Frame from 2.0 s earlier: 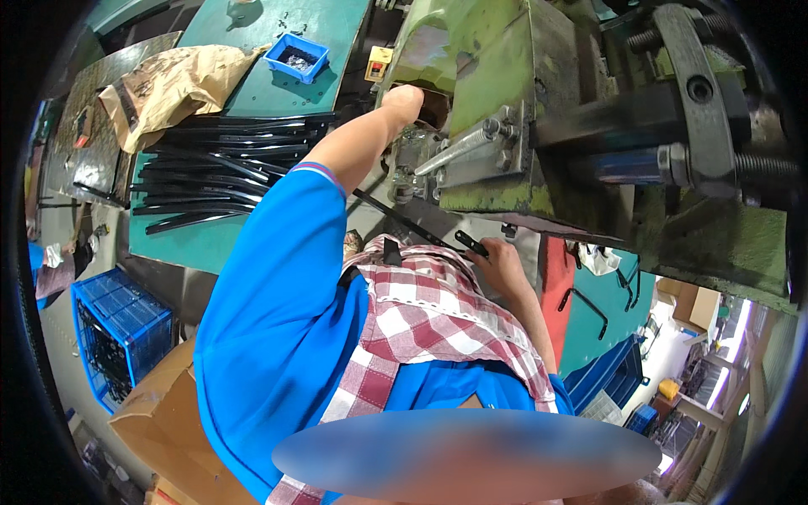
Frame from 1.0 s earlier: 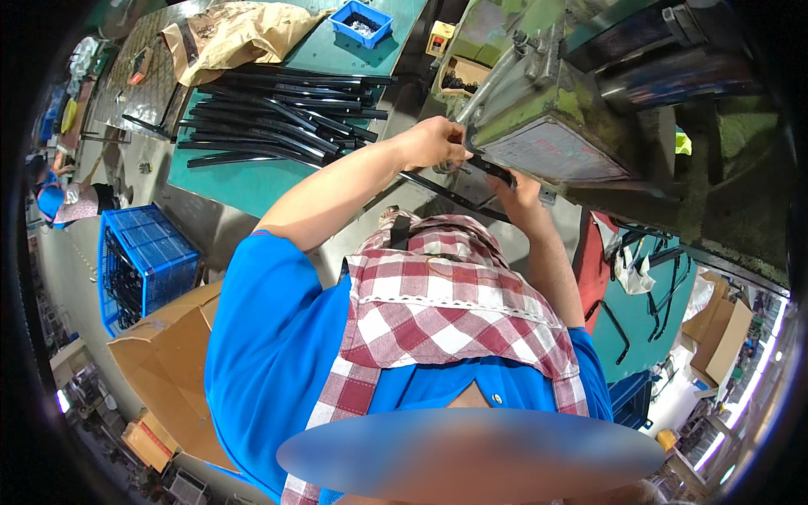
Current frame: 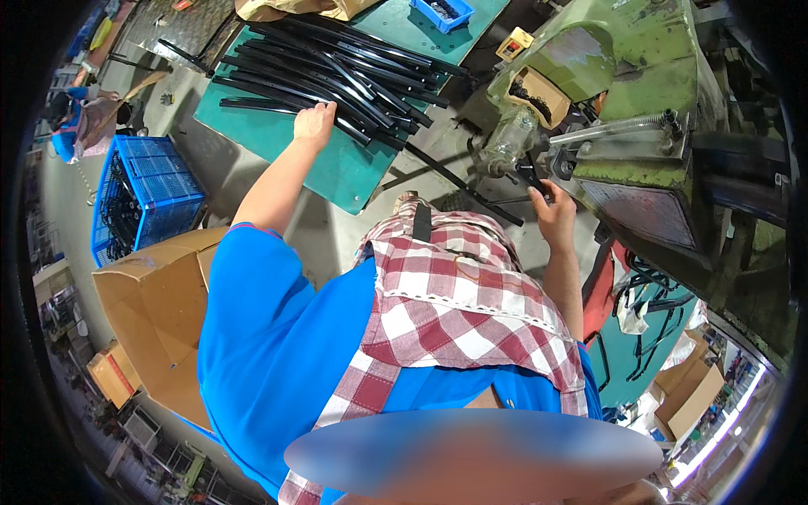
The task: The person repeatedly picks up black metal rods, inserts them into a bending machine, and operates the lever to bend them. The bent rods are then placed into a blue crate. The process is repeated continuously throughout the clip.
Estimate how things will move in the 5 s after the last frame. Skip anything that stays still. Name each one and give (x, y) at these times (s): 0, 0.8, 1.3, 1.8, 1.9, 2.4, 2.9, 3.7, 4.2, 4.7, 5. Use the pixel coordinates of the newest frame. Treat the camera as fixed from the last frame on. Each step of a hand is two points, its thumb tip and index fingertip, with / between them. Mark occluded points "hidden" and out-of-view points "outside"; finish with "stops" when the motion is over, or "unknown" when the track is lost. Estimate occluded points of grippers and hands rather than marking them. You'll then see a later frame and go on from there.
thin bent black rod: (462, 186) (500, 174) (500, 174) (493, 180) (482, 178) (468, 188) (480, 179) (481, 181) (473, 191) (496, 193) (490, 199)
thick curved black tube: (331, 120) (436, 154) (467, 162) (477, 150) (479, 148) (485, 144) (479, 144) (481, 148) (493, 153) (502, 156) (501, 158)
left hand: (326, 115)/(329, 111) (476, 190)/(485, 169) (494, 162)/(477, 150) (503, 167)/(480, 154) (504, 162)/(490, 148) (505, 160)/(509, 152) (508, 162)/(491, 148) (493, 161)/(479, 153) (535, 106)/(534, 106) stops
right hand: (533, 191)/(542, 183) (520, 222)/(532, 201) (587, 222)/(585, 222) (599, 218)/(602, 213) (613, 212)/(612, 208) (620, 203)/(619, 196) (614, 194)/(611, 190) (514, 188)/(524, 164) (509, 193)/(526, 180) (517, 196)/(531, 184) (517, 199)/(529, 185)

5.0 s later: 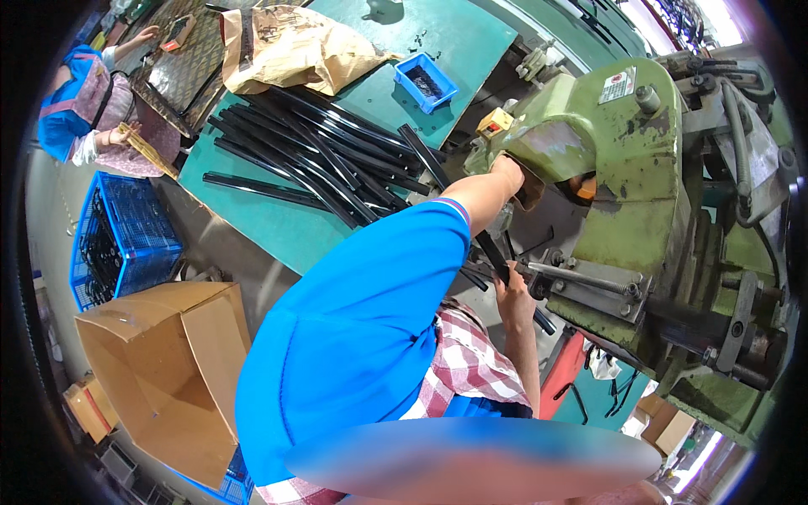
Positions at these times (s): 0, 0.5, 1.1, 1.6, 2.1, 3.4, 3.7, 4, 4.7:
thin bent black rod: (472, 276) (473, 270) (463, 259) (463, 259) (460, 265) (441, 261) (450, 272) hidden hidden
thick curved black tube: (482, 240) (482, 243) (484, 249) (481, 250) (482, 256) (450, 239) (453, 236) (457, 239) (461, 238)
left hand: (510, 183)/(510, 182) (509, 180)/(505, 179) (510, 175)/(510, 172) (506, 180)/(509, 177) (524, 227)/(526, 222) (500, 249)/(487, 242) (506, 252)/(488, 246) (499, 258)/(484, 244) (487, 251)/(486, 235)
right hand: (497, 277)/(509, 263) (498, 275)/(508, 262) (498, 280)/(509, 263) (498, 279)/(516, 259) (516, 288)/(528, 277) (496, 256)/(512, 239) (500, 254)/(515, 238) (495, 254)/(504, 243) (490, 255)/(502, 240)

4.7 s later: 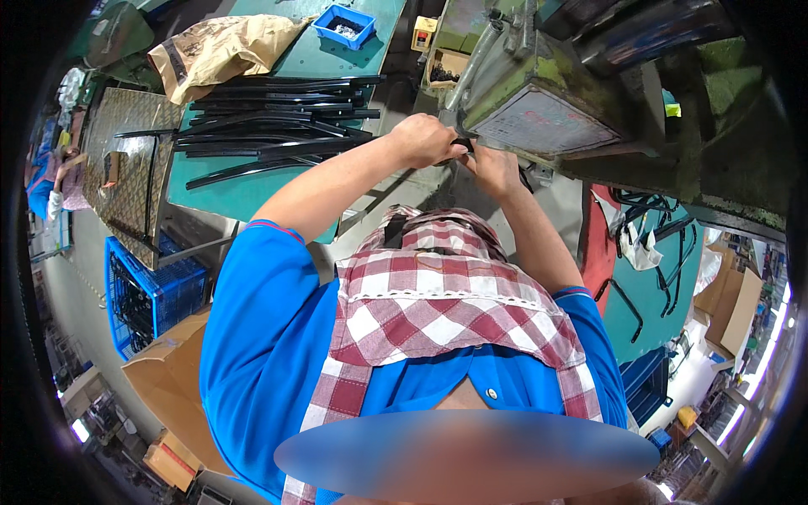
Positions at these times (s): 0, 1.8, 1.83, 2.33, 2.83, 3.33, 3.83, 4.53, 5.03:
thin bent black rod: hidden (403, 171) (404, 175) (520, 199) (546, 297) (527, 356) (510, 398) hidden hidden
thick curved black tube: (423, 146) (453, 153) (458, 152) (506, 223) (535, 258) (551, 322) (537, 400) hidden hidden
left hand: (455, 151)/(451, 136) (463, 174)/(439, 170) (466, 171)/(443, 171) (475, 235)/(456, 226) (507, 236)/(476, 238) (547, 297)/(518, 283) (575, 317)/(561, 312) (518, 253)/(502, 253) (466, 234)/(458, 240)
right hand: (461, 154)/(471, 136) (503, 163)/(510, 156) (505, 162)/(512, 155) (532, 232)/(538, 219) (565, 284)/(587, 270) (579, 357)/(586, 366) (514, 482)/(511, 492) (484, 353)/(491, 365) (576, 259)/(583, 263)

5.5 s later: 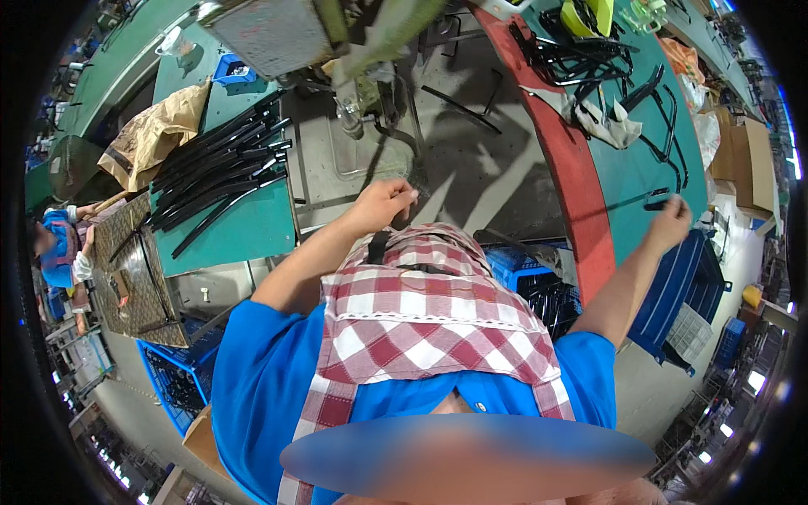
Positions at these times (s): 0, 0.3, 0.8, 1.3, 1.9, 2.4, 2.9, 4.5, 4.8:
thin bent black rod: (659, 205) (586, 197) (437, 185) (423, 165) (414, 157) (409, 145) (393, 138) (394, 138) (383, 134)
thick curved black tube: (217, 212) (217, 212) (217, 212) (217, 212) (217, 212) (217, 212) (217, 212) (237, 209) (255, 205)
left hand: (413, 196)/(410, 204) (419, 162)/(415, 173) (397, 94)/(392, 91) (387, 54)/(388, 56) (383, 56)/(386, 58) (403, 115)/(395, 115) (402, 109)/(395, 109) (256, 203)/(252, 200) (273, 204)/(274, 197)
right hand: (671, 193)/(669, 193) (658, 173)/(643, 176) (483, 159)/(477, 151) (471, 186)/(470, 173) (461, 174)/(460, 162) (443, 143)/(446, 129) (416, 119)/(425, 113) (466, 119)/(469, 111) (476, 120)/(474, 115)

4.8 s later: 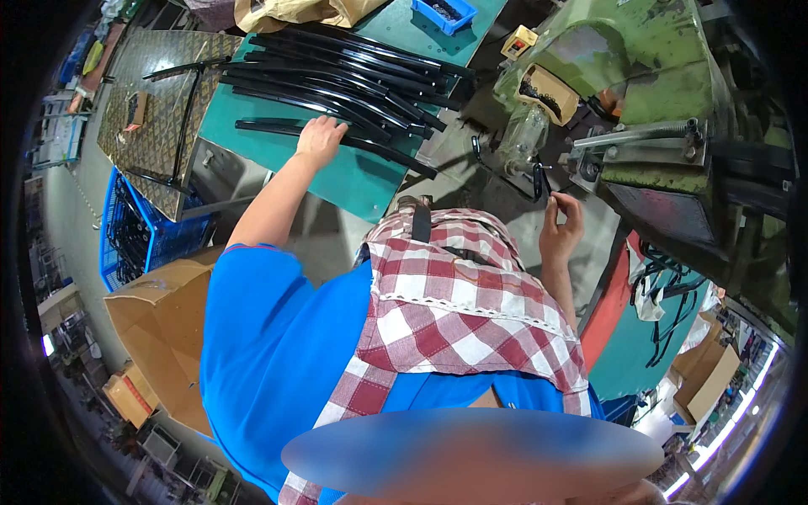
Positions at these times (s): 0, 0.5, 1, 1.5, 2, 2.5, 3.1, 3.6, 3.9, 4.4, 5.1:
thin bent black rod: (505, 178) (505, 178) (505, 178) (482, 171) (480, 165) (481, 170) (496, 179) (503, 168) (496, 169) hidden hidden
thick curved black tube: (335, 136) (439, 159) (485, 158) (478, 144) (482, 137) (486, 141) (484, 149) (502, 150) (505, 151) (500, 158) (491, 158)
left hand: (334, 139)/(339, 132) (438, 172)/(441, 154) (492, 168)/(472, 157) (496, 157)/(476, 141) (500, 151)/(511, 140) (490, 156)/(501, 140) (484, 101)/(497, 93) (506, 104)/(510, 108) (531, 118)/(526, 113) (526, 109)/(525, 109) (527, 98)/(523, 98)
right hand: (553, 200)/(554, 196) (522, 219)/(532, 203) (558, 230)/(571, 219) (560, 215)/(575, 206) (564, 212)/(578, 207) (553, 214)/(564, 201) (505, 180)/(521, 154) (531, 185)/(538, 163) (530, 185)/(535, 166) (521, 186)/(524, 167) (516, 193)/(523, 174)

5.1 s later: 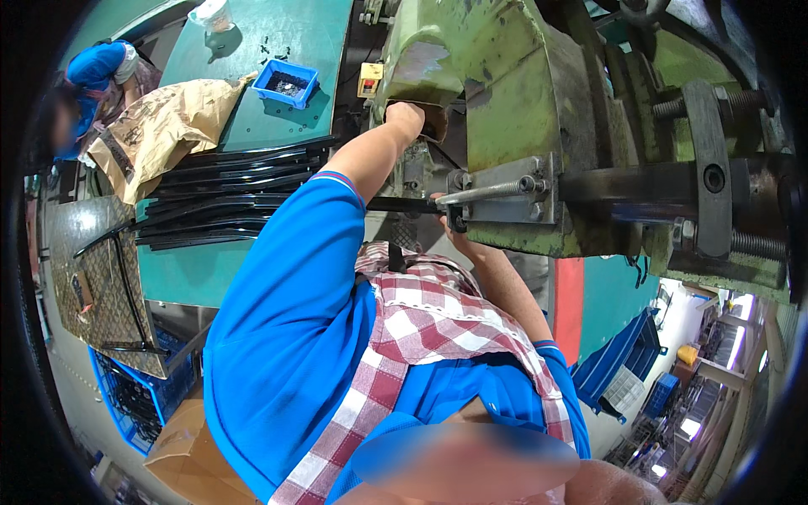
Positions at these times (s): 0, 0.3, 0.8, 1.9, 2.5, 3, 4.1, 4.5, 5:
thick curved black tube: (404, 205) (410, 199) (407, 190) (405, 209) (376, 192) (373, 192) (366, 193) (377, 200) (409, 190)
left hand: (413, 120)/(410, 121) (414, 117)/(411, 120) (419, 128)/(413, 125) (411, 181)/(390, 176) (407, 184)/(403, 176) (414, 189)/(390, 182) (409, 187)/(405, 184) (410, 192)/(397, 195) (426, 192)/(409, 190)
right hand: (442, 215)/(440, 196) (440, 215)/(446, 189) (446, 211)/(458, 198) (446, 216)/(443, 196) (412, 190)/(416, 164) (411, 195)/(415, 179) (418, 193)/(419, 176) (415, 192)/(414, 173) (436, 191)/(438, 174)

